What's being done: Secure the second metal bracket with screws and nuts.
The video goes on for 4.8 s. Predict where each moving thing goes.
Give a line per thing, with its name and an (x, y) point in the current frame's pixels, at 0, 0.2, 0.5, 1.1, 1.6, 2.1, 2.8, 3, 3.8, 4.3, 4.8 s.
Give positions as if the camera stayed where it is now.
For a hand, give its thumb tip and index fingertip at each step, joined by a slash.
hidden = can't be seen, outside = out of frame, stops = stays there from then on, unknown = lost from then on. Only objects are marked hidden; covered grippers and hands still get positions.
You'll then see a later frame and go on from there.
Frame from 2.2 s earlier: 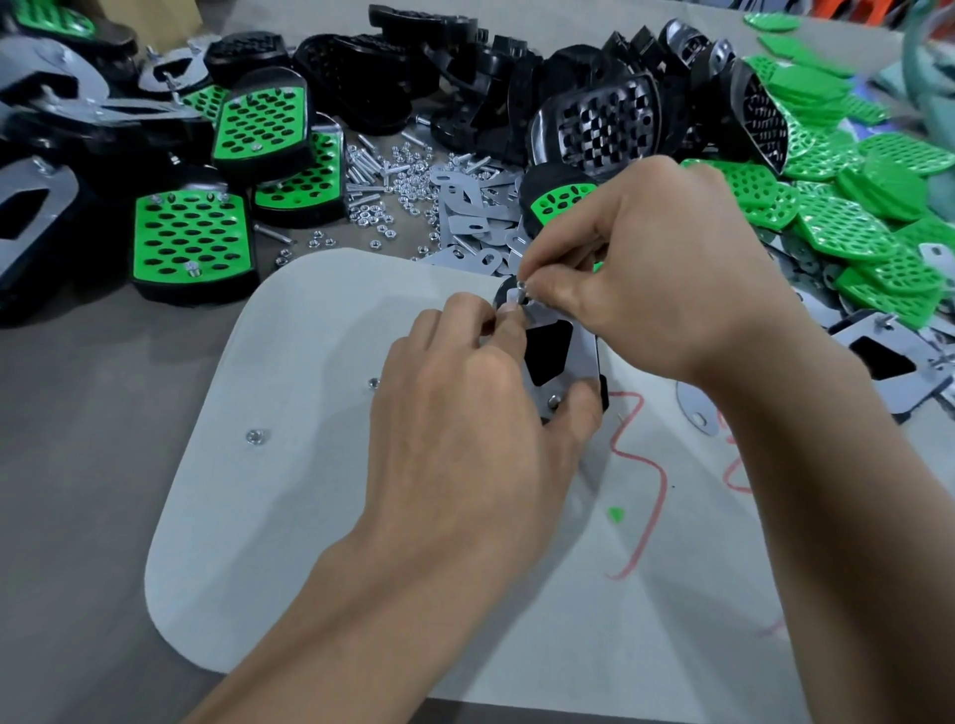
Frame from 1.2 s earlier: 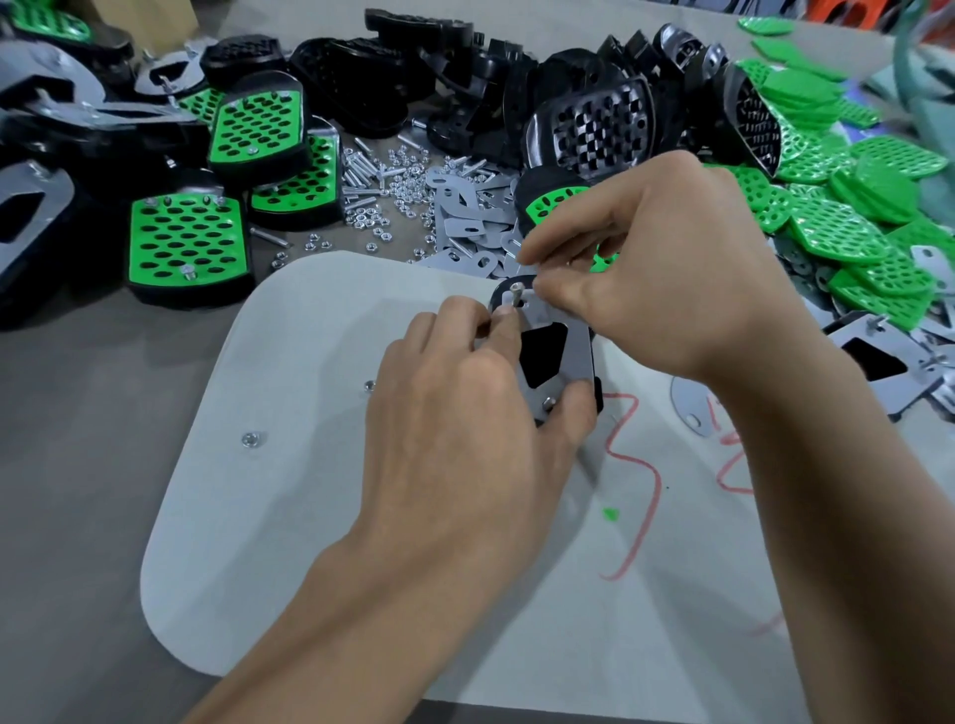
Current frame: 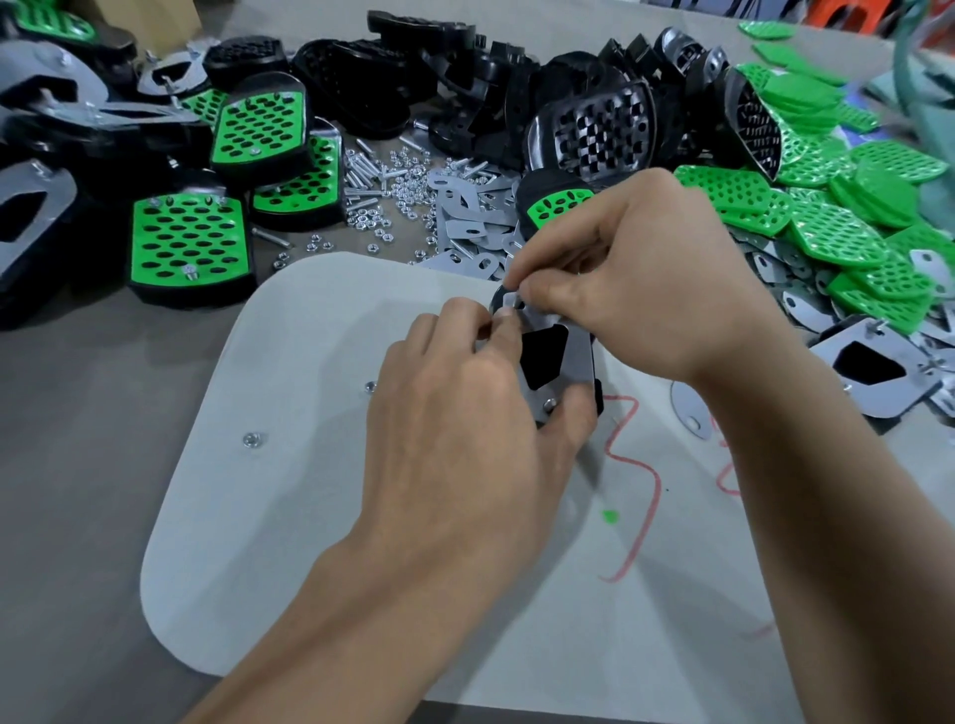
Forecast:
small silver nut: (513, 294) (510, 293) (508, 292) (522, 285) (534, 278) (514, 292) (519, 291) (517, 290) (511, 294) hidden hidden
left hand: (576, 375)/(523, 333) (578, 380)/(521, 326) (576, 382)/(522, 331) (584, 379)/(535, 350) (576, 382)/(523, 337) (580, 380)/(523, 329) (575, 374)/(525, 338) (574, 382)/(520, 333) (583, 378)/(524, 334) (577, 385)/(533, 352) (575, 379)/(519, 341)
right hand: (532, 284)/(506, 282) (528, 278)/(511, 285) (528, 276)/(519, 299) (507, 262)/(520, 268) (553, 278)/(523, 272) (517, 291)/(510, 281) (528, 291)/(515, 281) (524, 290)/(513, 284) (533, 285)/(518, 292) (504, 281)/(536, 301) (419, 180)/(396, 157)

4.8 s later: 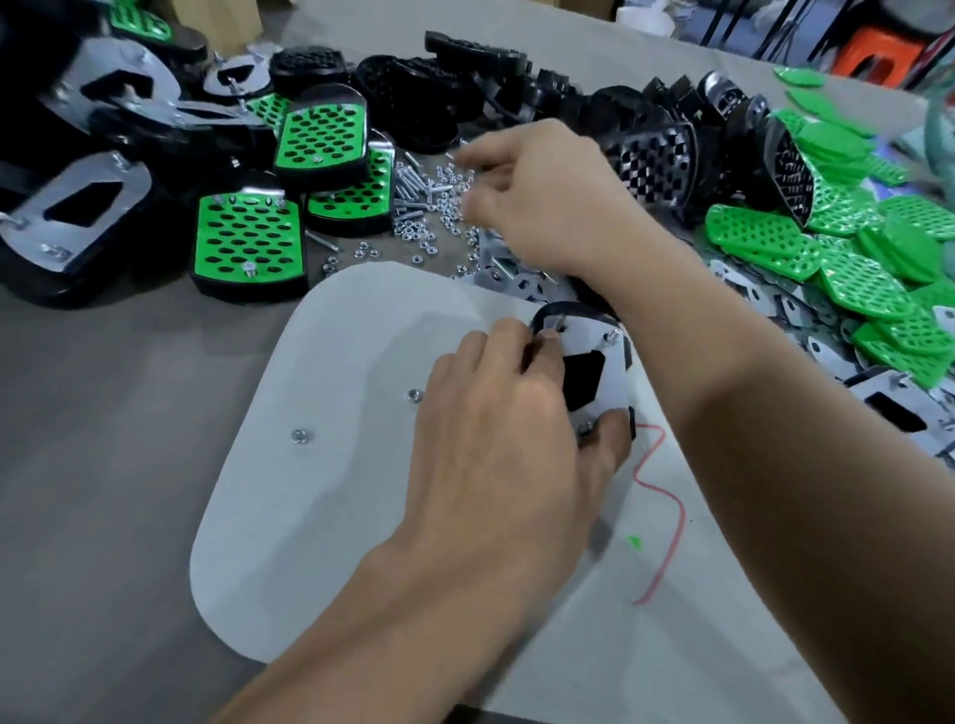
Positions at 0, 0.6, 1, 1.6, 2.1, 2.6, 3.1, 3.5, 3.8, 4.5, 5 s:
small silver nut: hidden hidden hidden (564, 311) (556, 315) (567, 307) (578, 298) (576, 281) (561, 317) stops
left hand: (610, 404)/(554, 361) (602, 404)/(552, 373) (603, 408)/(560, 392) (617, 397)/(557, 355) (614, 395)/(556, 345) (622, 400)/(569, 363) (617, 401)/(563, 366) (624, 400)/(564, 367) (613, 403)/(565, 355) (619, 398)/(572, 368) (611, 402)/(563, 357)
right hand: (470, 199)/(448, 175) (460, 208)/(463, 211) (470, 188)/(459, 179) (586, 311)/(562, 307) (573, 306)/(544, 311) (552, 302)/(562, 319) (596, 298)/(567, 290) (588, 284)/(568, 273) (575, 306)/(546, 303) (585, 312)/(562, 318) (584, 308)/(562, 312)

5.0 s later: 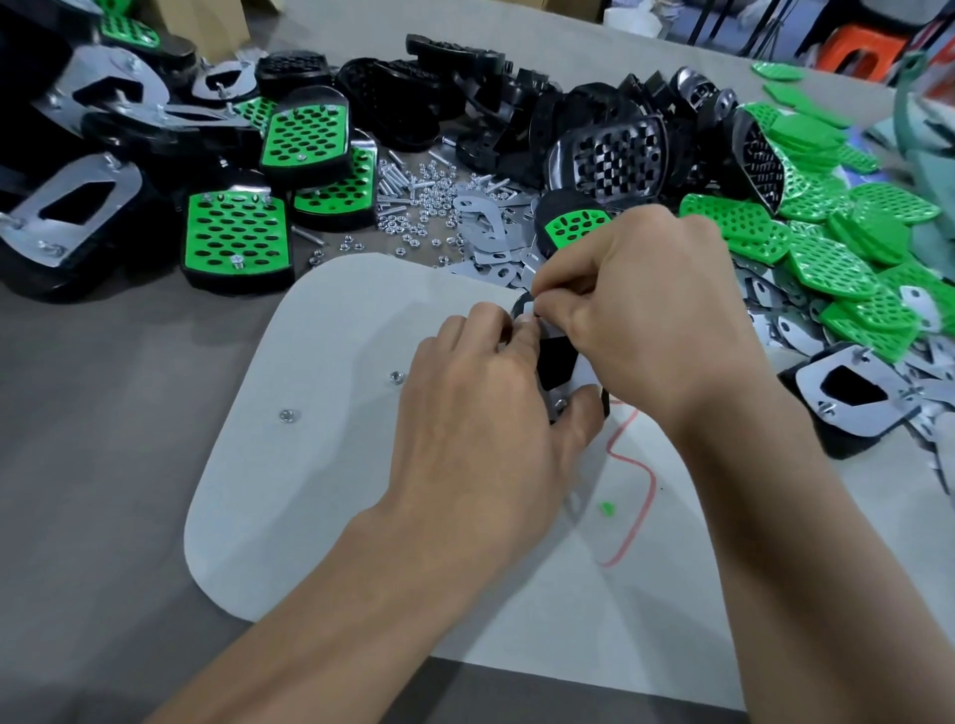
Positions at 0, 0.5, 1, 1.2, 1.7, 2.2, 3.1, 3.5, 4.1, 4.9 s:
small silver nut: (534, 302) (535, 301) (534, 306) (541, 316) (545, 336) (540, 369) (542, 316) (543, 293) (544, 304) (537, 298)
right hand: (558, 292)/(537, 296) (557, 295)/(533, 293) (539, 304)/(547, 308) (543, 308)/(562, 301) (552, 332)/(550, 323) (557, 353)/(546, 348) (559, 355)/(547, 358) (557, 295)/(543, 289) (553, 306)/(542, 303) (559, 291)/(546, 300)

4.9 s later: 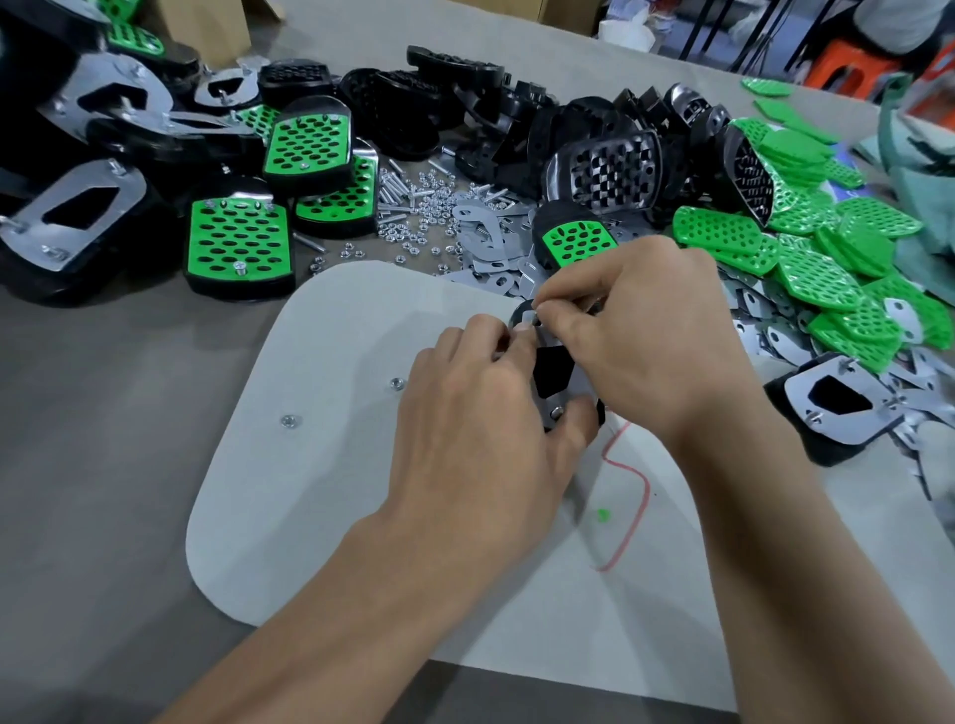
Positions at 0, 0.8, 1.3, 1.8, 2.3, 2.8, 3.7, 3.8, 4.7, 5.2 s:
small silver nut: (536, 307) (527, 304) (553, 267) (549, 271) (545, 275) (545, 272) (541, 306) (538, 308) (537, 306) (526, 318)
left hand: (582, 387)/(541, 352) (579, 400)/(539, 364) (528, 288)/(521, 247) (546, 254)/(557, 247) (552, 275)/(549, 279) (542, 263)/(534, 285) (551, 335)/(570, 294) (551, 332)/(566, 296) (550, 337)/(566, 294) (549, 336)/(566, 304)
right hand: (557, 301)/(545, 309) (548, 300)/(546, 310) (555, 257)/(552, 266) (578, 254)/(571, 271) (539, 282)/(542, 265) (544, 276)/(548, 259) (548, 307)/(530, 304) (553, 306)/(529, 302) (535, 315)/(539, 310) (544, 315)/(515, 311)

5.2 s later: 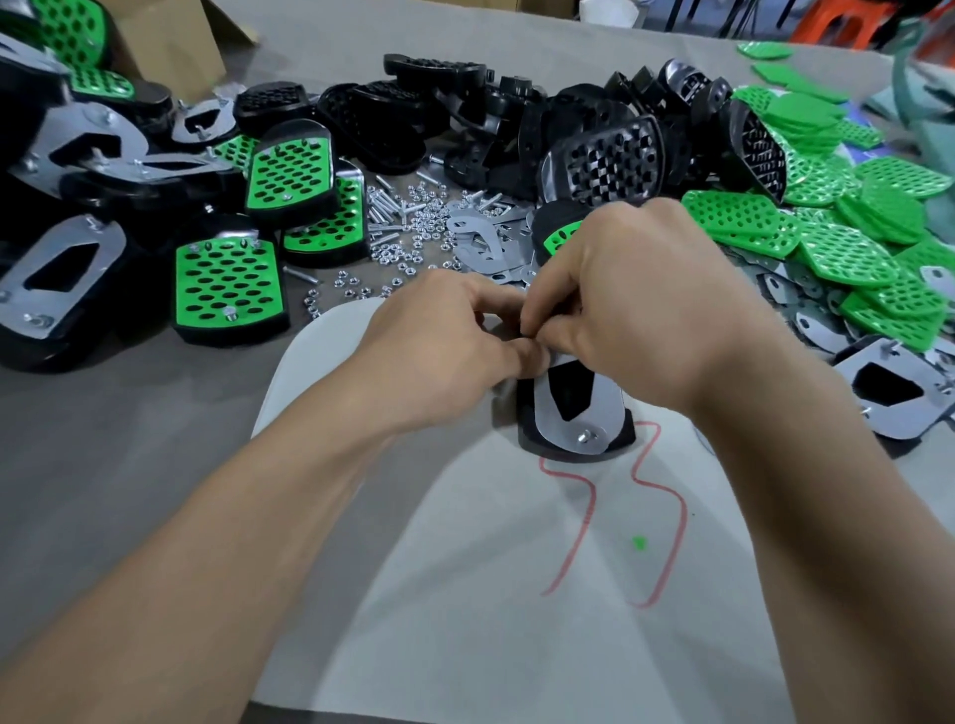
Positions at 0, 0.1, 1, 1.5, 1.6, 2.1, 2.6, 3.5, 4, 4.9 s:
small silver nut: (534, 337) (538, 337) (544, 311) (541, 316) (543, 316) (550, 325) (552, 328) (546, 328) (552, 329) (560, 327)
left hand: (561, 355)/(576, 318) (564, 355)/(575, 307) (565, 353)/(575, 298) (564, 346)/(569, 300) (567, 349)/(566, 308) (551, 331)/(553, 324) (541, 335)/(559, 316) (539, 331)/(545, 324) (545, 329)/(553, 325) (565, 369)/(581, 300)
right hand: (553, 331)/(522, 330) (555, 330)/(532, 331) (553, 303)/(545, 313) (550, 305)/(552, 331) (548, 308)/(551, 332) (537, 324)/(551, 317) (560, 329)/(560, 326) (552, 326)/(547, 325) (550, 329)/(552, 329) (556, 321)/(553, 304)

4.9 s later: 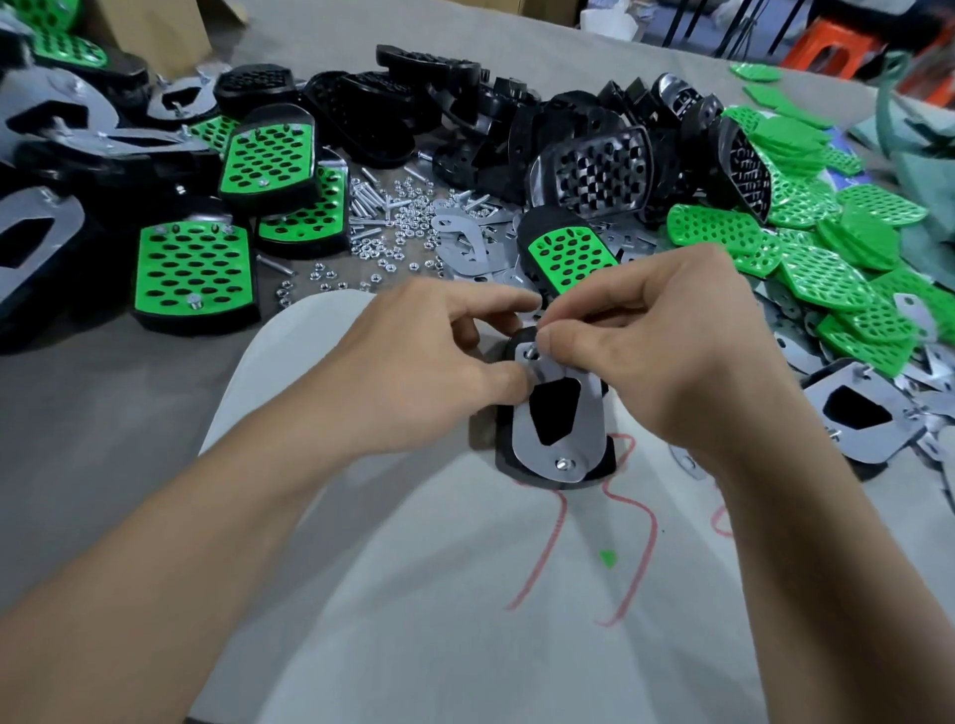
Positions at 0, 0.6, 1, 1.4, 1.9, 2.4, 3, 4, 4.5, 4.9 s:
left hand: (541, 378)/(562, 307) (552, 376)/(563, 331) (552, 373)/(569, 316) (563, 355)/(530, 318) (533, 352)/(540, 343) (528, 350)/(549, 330) (537, 347)/(551, 333) (526, 353)/(542, 335) (538, 367)/(550, 312) (540, 381)/(556, 303)
right hand: (535, 328)/(532, 311) (534, 332)/(545, 346) (543, 327)/(537, 345) (536, 328)/(532, 345) (563, 389)/(564, 335) (564, 357)/(537, 327) (562, 368)/(544, 339) (548, 345)/(542, 335) (549, 347)/(539, 349) (561, 348)/(545, 362)

